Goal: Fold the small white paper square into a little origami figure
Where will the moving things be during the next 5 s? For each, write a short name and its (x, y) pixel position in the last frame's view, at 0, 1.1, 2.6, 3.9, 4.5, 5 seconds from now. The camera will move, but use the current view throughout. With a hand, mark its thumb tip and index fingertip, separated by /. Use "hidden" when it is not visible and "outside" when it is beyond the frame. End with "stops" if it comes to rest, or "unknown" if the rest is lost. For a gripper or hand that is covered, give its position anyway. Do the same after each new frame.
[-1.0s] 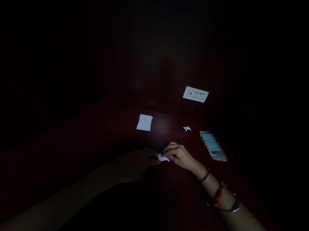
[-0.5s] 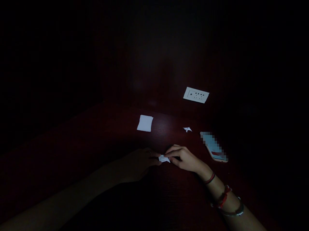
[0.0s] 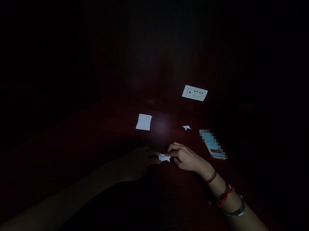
left hand: (144, 166)/(163, 163) (147, 165)/(164, 160) (149, 162)/(162, 159) (154, 155)/(162, 153) (156, 155)/(161, 148) (158, 156)/(163, 148)
right hand: (175, 158)/(163, 156) (171, 160)/(162, 159) (171, 156)/(164, 149) (169, 157)/(166, 152) (165, 161)/(166, 156) (165, 159)/(165, 152)

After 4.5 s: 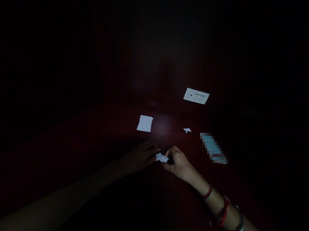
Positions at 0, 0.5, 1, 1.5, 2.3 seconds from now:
partly folded white origami paper: (162, 157) (162, 157) (162, 155) (162, 156) (167, 153)
left hand: (156, 158)/(162, 151) (158, 159)/(163, 151) (159, 158)/(163, 151) (157, 159)/(162, 146) (157, 149)/(161, 142)
right hand: (165, 164)/(166, 159) (165, 162)/(165, 154) (165, 162)/(164, 151) (165, 162)/(164, 152) (170, 159)/(170, 152)

